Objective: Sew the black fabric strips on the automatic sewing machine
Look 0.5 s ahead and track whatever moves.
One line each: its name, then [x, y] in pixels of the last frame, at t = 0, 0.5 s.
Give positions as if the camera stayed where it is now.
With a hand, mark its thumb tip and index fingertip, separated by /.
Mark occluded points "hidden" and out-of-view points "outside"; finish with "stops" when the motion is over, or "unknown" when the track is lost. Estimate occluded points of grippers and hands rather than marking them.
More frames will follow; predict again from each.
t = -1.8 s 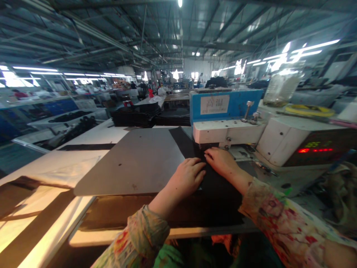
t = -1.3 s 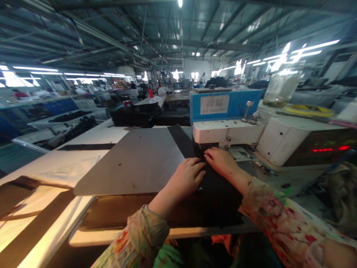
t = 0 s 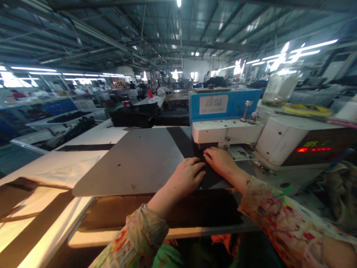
black fabric strip: [198, 155] [190, 147]

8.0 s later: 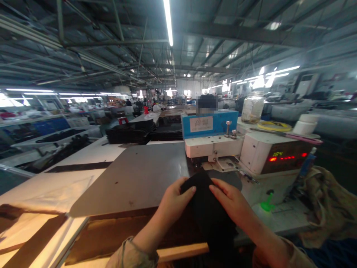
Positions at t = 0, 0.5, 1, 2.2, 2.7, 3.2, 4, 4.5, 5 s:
black fabric strip: [212, 220] [216, 206] [214, 205] [217, 206] [218, 206] [217, 206] [214, 204] [212, 202] [209, 199]
left hand: [196, 187]/[195, 185] [198, 184]/[198, 178] [197, 183]/[197, 177] stops
right hand: [212, 186]/[206, 179] [201, 173]/[199, 170] [201, 171]/[198, 167] [200, 169]/[195, 166] [199, 168]/[196, 166] [198, 168]/[196, 167] stops

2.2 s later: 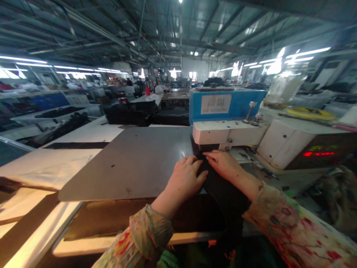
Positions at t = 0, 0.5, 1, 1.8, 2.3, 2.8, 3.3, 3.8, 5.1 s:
black fabric strip: [228, 201] [228, 201] [227, 201] [224, 198] [221, 196] [218, 193] [217, 190] [215, 187] [213, 183]

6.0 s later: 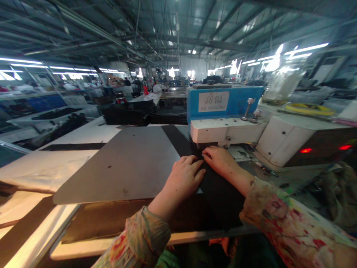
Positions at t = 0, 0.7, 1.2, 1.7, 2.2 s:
black fabric strip: [209, 175] [199, 156] [189, 148] [181, 141] [176, 137]
left hand: [205, 170]/[205, 162] [205, 170]/[205, 162] [203, 168]/[204, 162] [193, 162]/[196, 160] [180, 156]/[182, 155]
right hand: [204, 154]/[204, 157] [204, 154]/[203, 156] [204, 154]/[204, 156] [204, 153]/[205, 156] [209, 164]/[205, 164]

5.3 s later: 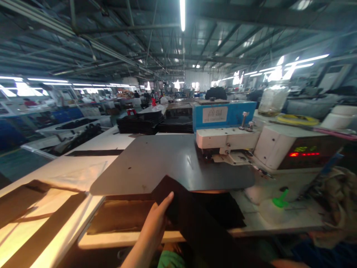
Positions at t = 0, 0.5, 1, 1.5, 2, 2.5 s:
black fabric strip: [198, 223] [202, 243] [209, 254] [206, 263] outside outside
left hand: [175, 195]/[177, 196] [197, 231]/[195, 229] [199, 240]/[203, 232] [201, 235]/[202, 244] [204, 248]/[207, 255] [192, 247]/[193, 253]

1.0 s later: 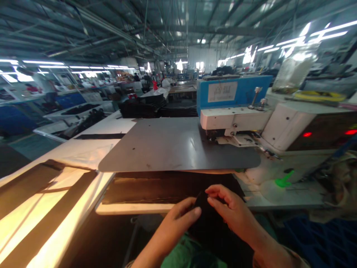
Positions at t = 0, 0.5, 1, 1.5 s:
black fabric strip: [209, 222] [207, 228] [212, 233] [202, 235]
left hand: [201, 210]/[205, 204] [203, 207]/[203, 214] [205, 217]/[208, 223] [193, 216]/[195, 221]
right hand: [210, 198]/[205, 193] [207, 205]/[201, 202] [209, 205]/[206, 209] [205, 220]/[203, 226]

